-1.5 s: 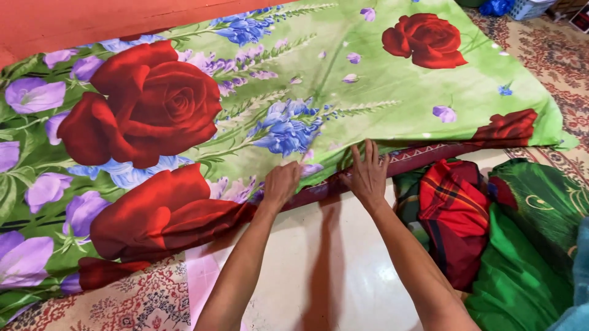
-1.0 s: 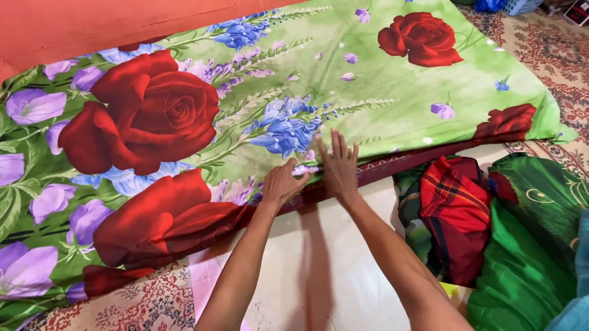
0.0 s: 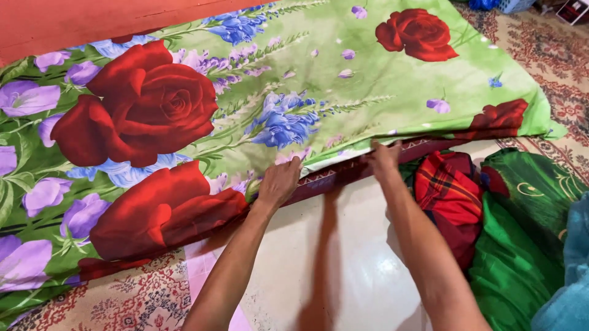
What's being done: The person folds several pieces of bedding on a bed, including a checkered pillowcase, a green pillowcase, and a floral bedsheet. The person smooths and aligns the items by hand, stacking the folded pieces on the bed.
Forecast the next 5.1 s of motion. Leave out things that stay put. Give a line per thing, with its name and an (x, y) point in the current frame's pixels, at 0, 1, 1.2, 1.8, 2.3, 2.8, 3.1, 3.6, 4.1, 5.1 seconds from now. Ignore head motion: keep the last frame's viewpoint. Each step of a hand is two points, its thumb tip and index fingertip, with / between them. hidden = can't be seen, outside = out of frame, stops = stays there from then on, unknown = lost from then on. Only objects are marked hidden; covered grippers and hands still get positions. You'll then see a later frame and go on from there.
green floral bedsheet: (265, 112) (264, 120) (254, 123) (226, 131) (222, 138) (207, 134) (190, 139) (179, 142) (184, 138) (234, 118)
left hand: (299, 171)/(296, 169) (253, 191)/(256, 186) (178, 229)/(184, 210) (89, 249)/(90, 250) (67, 282)/(47, 280) outside outside outside (7, 266)/outside (171, 247)/(173, 203)
right hand: (374, 140)/(395, 137) (351, 175)/(346, 166) (287, 200)/(285, 189) (259, 204)/(255, 203) (155, 228)/(154, 214) (98, 228)/(105, 215) (97, 229)/(104, 215) (135, 215)/(140, 210) (120, 249)/(114, 214) (333, 197)/(355, 159)

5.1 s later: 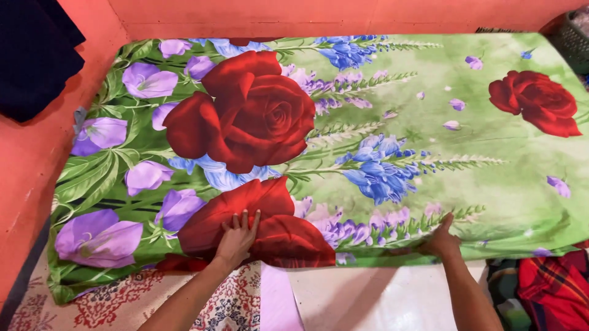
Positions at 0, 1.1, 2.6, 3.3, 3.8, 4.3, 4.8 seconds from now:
green floral bedsheet: (336, 143) (343, 144) (343, 154) (319, 158) (307, 160) (304, 158) (330, 145)
left hand: (244, 256)/(259, 213) (217, 248)/(235, 218) (255, 257)/(258, 253) (118, 257)/(107, 244) (79, 277)/(75, 263) (124, 238)/(104, 230) (252, 249)/(246, 224)
right hand: (417, 249)/(453, 216) (424, 245)/(441, 209) (424, 237)/(425, 227) (262, 251)/(257, 241) (232, 255)/(230, 248) (247, 246)/(250, 222) (381, 243)/(377, 219)

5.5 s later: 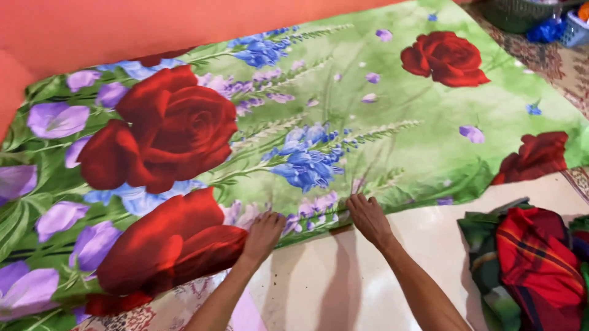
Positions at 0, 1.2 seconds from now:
green floral bedsheet: (281, 129) (311, 109)
left hand: (282, 230)/(283, 222) (389, 205)/(385, 206)
right hand: (355, 210)/(350, 205) (485, 169)/(475, 164)

